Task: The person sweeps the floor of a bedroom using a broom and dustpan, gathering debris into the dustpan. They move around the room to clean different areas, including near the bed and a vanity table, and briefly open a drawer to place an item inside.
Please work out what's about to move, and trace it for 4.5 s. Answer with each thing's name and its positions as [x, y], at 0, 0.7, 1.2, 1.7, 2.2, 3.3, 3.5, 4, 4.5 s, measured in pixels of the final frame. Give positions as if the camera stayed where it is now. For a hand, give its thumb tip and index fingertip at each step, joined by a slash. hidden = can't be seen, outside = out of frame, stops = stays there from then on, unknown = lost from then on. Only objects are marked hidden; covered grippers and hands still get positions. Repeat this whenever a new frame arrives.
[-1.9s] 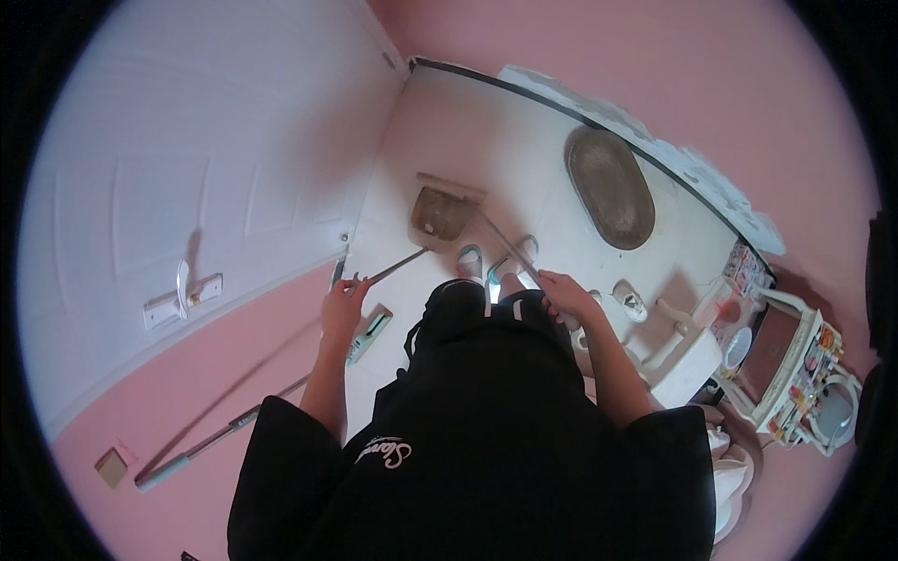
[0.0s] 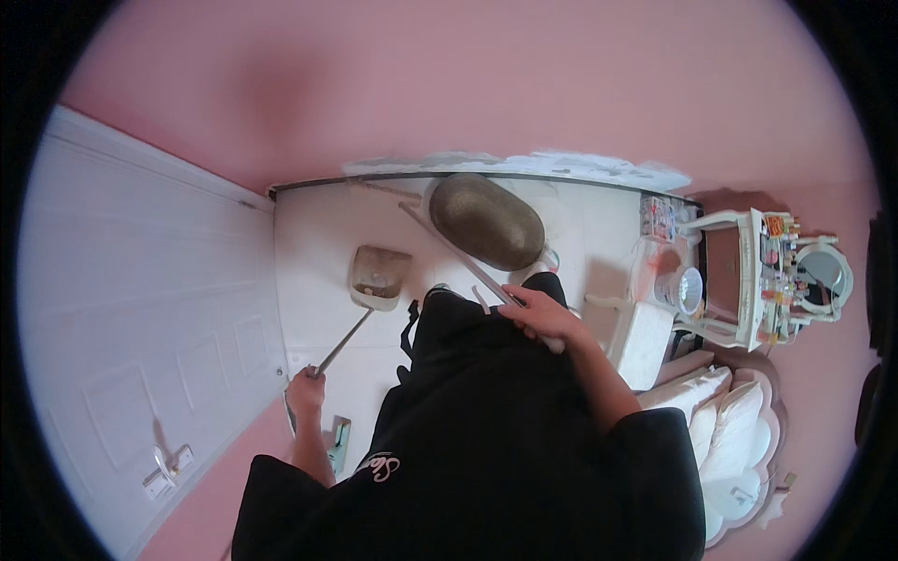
long-handled broom: [456, 252] [490, 254] [544, 251] [548, 220] [560, 227] [584, 268] [591, 251] [579, 245] [582, 222]
long-handled dustpan: [379, 276] [385, 282] [426, 259] [482, 234] [492, 205] [523, 197] [543, 194] [553, 191] [540, 197]
dark oval floor mat: [485, 222] [351, 214] [364, 210] stops
left hand: [321, 378]/[314, 379] [352, 388]/[343, 387] [388, 379]/[373, 378] [453, 351]/[433, 350] [457, 326]/[438, 325] [472, 281]/[455, 275] [482, 266]/[466, 259] [488, 236]/[475, 230] [469, 239]/[457, 234]
right hand: [501, 311]/[498, 300] [565, 313]/[571, 307] [602, 289]/[604, 292] [600, 246]/[606, 256] [619, 267]/[625, 279] [616, 329]/[616, 343] [614, 322]/[612, 319] [583, 303]/[580, 317] [589, 281]/[584, 295]

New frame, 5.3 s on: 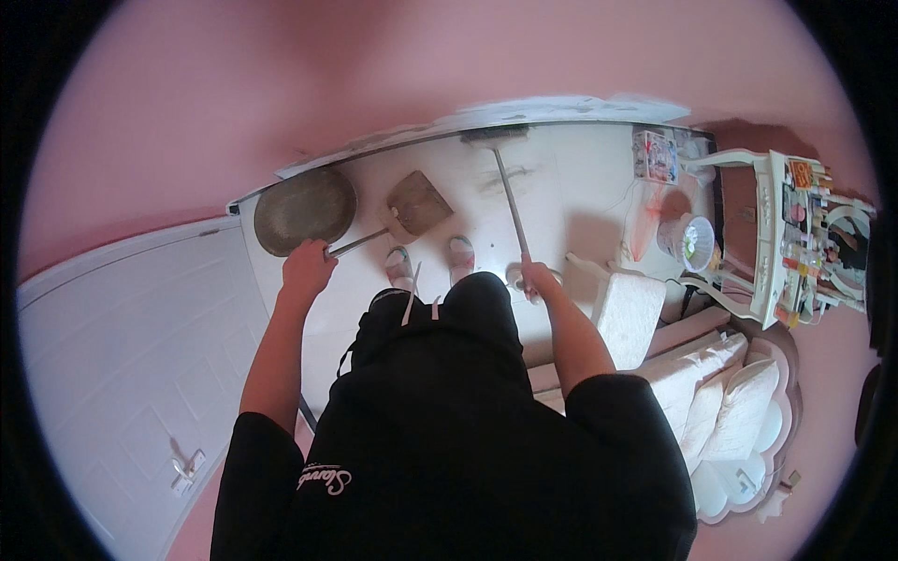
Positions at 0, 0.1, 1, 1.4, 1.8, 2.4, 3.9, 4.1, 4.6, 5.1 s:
long-handled broom: [512, 201] [506, 203] [494, 233] [505, 253] [475, 215] [532, 262] [445, 271] [447, 256] [458, 257] [443, 299]
long-handled dustpan: [417, 206] [409, 209] [406, 219] [406, 219] [406, 219] [426, 219] [354, 239] [350, 241] [345, 244] [345, 248]
left hand: [333, 263]/[325, 252] [330, 263]/[322, 250] [249, 491]/[162, 531] [189, 405]/[56, 408] [327, 288]/[301, 257] [349, 277]/[335, 273] [318, 269]/[310, 265] [319, 274]/[310, 270] [311, 282]/[301, 277] [311, 284]/[302, 277]
right hand: [525, 268]/[527, 268] [521, 267]/[523, 281] [514, 293]/[518, 312] [530, 322]/[532, 335] [500, 278]/[502, 274] [549, 352]/[553, 349] [468, 337]/[472, 328] [460, 310]/[466, 300] [469, 320]/[474, 318] [478, 362]/[488, 350]

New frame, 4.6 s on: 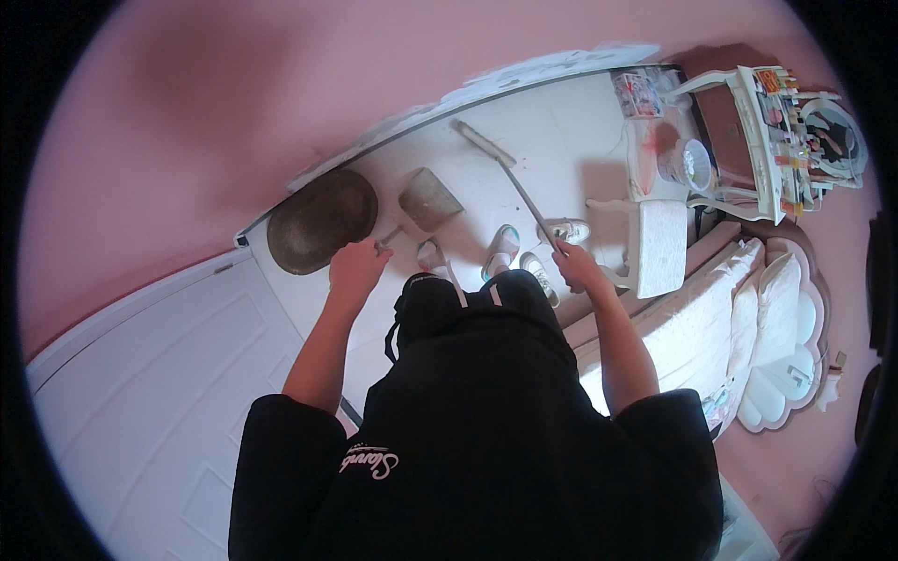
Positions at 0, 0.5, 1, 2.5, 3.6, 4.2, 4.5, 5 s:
long-handled broom: [528, 201] [524, 243] [546, 233] [512, 172] [513, 212] [516, 223] [509, 222] [637, 219]
long-handled dustpan: [428, 201] [429, 204] [442, 201] [423, 193] [390, 215] [384, 225] stops
left hand: [389, 254]/[374, 254] [390, 256]/[374, 254] [393, 252]/[378, 249] [393, 244]/[378, 246] [368, 261]/[357, 256] [363, 262]/[355, 255] [373, 252]/[363, 249] [375, 259]/[366, 255]
right hand: [555, 255]/[555, 256] [577, 292]/[576, 282] [563, 273]/[562, 275] [538, 215]/[539, 214] [586, 248]/[581, 251] [566, 255]/[564, 260] [566, 253]/[565, 262] [725, 282]/[718, 275]

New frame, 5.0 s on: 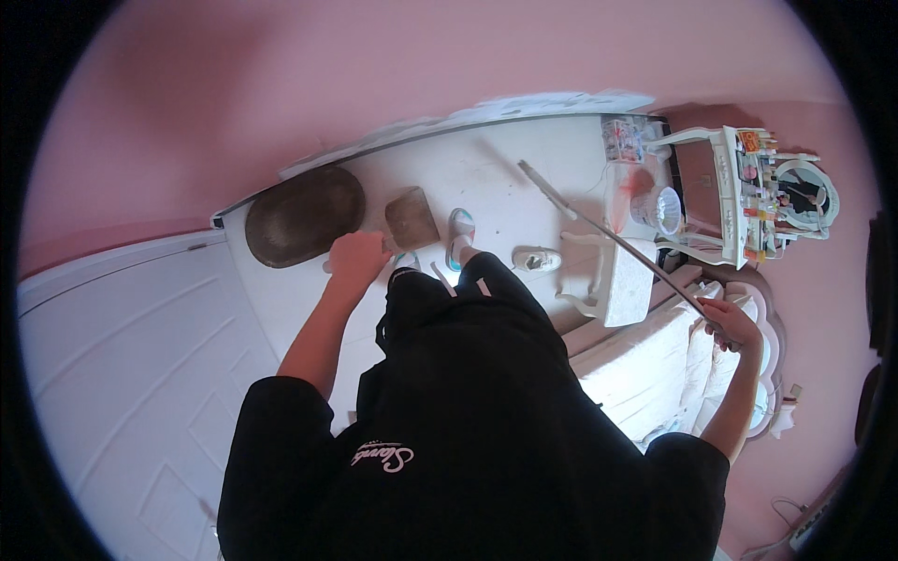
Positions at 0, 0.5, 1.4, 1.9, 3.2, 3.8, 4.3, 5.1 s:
long-handled broom: [631, 250] [564, 242] [479, 266] [500, 249] [499, 212] [581, 187] [642, 226] [588, 263]
long-handled dustpan: [411, 220] [409, 223] [407, 217] [408, 222] [396, 203] [396, 211] [401, 224] [392, 219]
right hand: [703, 306]/[696, 301] [597, 279]/[593, 282] [552, 296]/[547, 295] [573, 270]/[566, 278] [568, 227]/[562, 230] [700, 218]/[687, 217] [725, 296]/[718, 286] [645, 322]/[649, 313]

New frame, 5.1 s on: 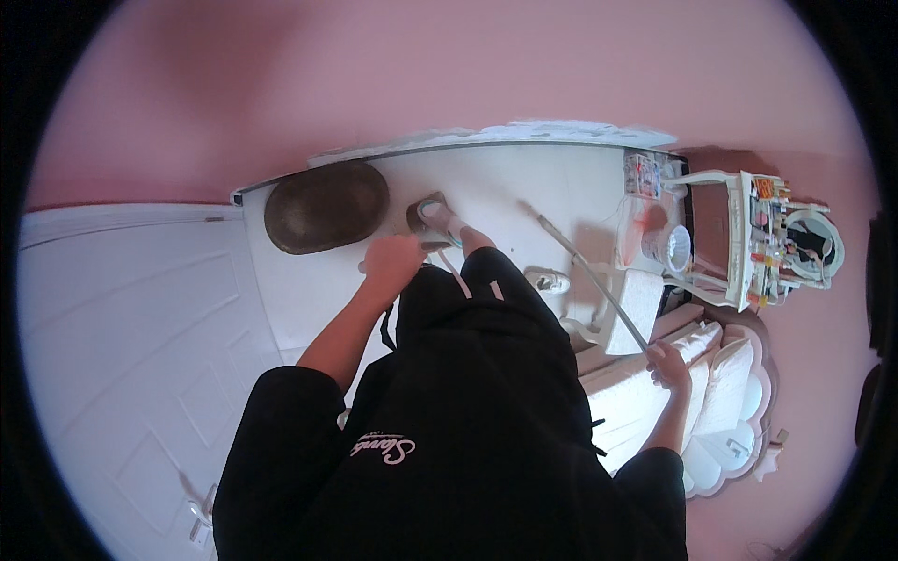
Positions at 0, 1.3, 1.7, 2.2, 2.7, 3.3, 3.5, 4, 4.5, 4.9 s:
long-handled broom: [603, 289] [626, 269] [623, 258] [581, 255] [521, 266] [560, 258] [542, 278] [468, 325] [589, 302] [616, 279]
long-handled dustpan: [428, 220] [558, 173] [538, 194] [483, 223] [482, 224] [467, 254] [449, 271] [414, 294] [527, 249] [593, 227]
left hand: [423, 254]/[411, 251] [447, 294]/[438, 284] [431, 312]/[425, 299] [386, 302]/[376, 289] [421, 255]/[408, 246] [387, 324]/[373, 313] [377, 338]/[364, 326] [355, 345]/[342, 338] [422, 314]/[410, 300] [509, 234]/[500, 213]
right hand: [651, 351]/[655, 344] [646, 311]/[637, 311] [626, 289]/[621, 288] [581, 290]/[577, 287] [547, 307]/[540, 312] [571, 303]/[568, 296] [554, 316]/[549, 321] [512, 364]/[505, 358] [591, 353]/[583, 346] [607, 313]/[599, 311]

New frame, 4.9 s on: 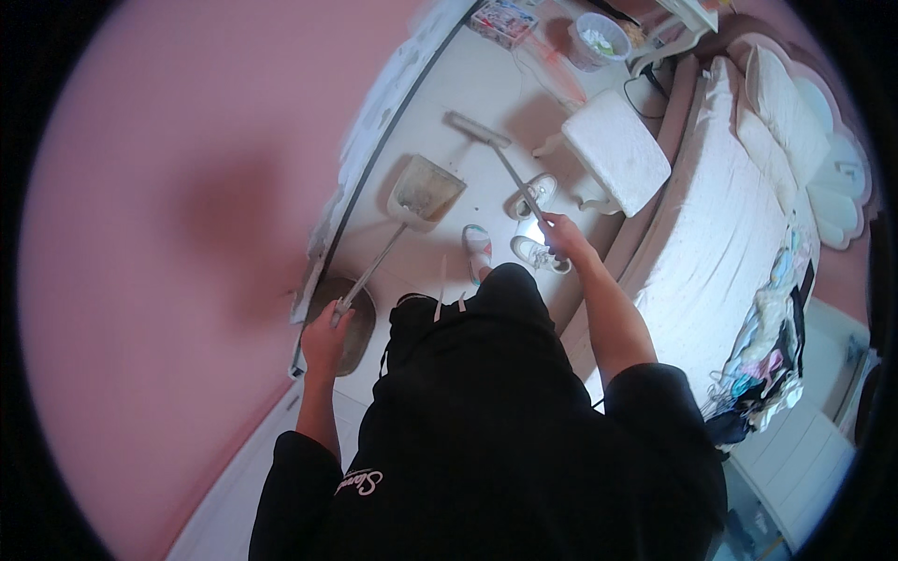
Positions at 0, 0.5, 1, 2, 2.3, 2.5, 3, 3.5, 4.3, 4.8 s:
long-handled broom: [521, 184] [486, 263] [473, 319] [438, 306] [488, 281] [544, 250] [634, 160] [636, 83] [660, 34] [651, 41]
long-handled dustpan: [425, 194] [383, 228] [378, 252] [381, 240] [393, 201] [404, 166] [463, 52] outside outside outside
left hand: [351, 314]/[336, 304] [297, 311]/[289, 296] [308, 298]/[304, 281] [310, 291]/[304, 275] [321, 266]/[318, 255] [339, 237]/[341, 229] [414, 135]/[407, 126] [484, 6]/[475, 14] [568, 2]/outside [548, 44]/[536, 45]
right hand: [544, 226]/[541, 227] [516, 318]/[513, 312] [475, 374]/[477, 367] [479, 396]/[481, 382] [543, 391]/[539, 376] [610, 376]/[603, 359] [724, 291]/[709, 277] [729, 200]/[719, 193] [680, 76]/[677, 86] [654, 73]/[653, 86]

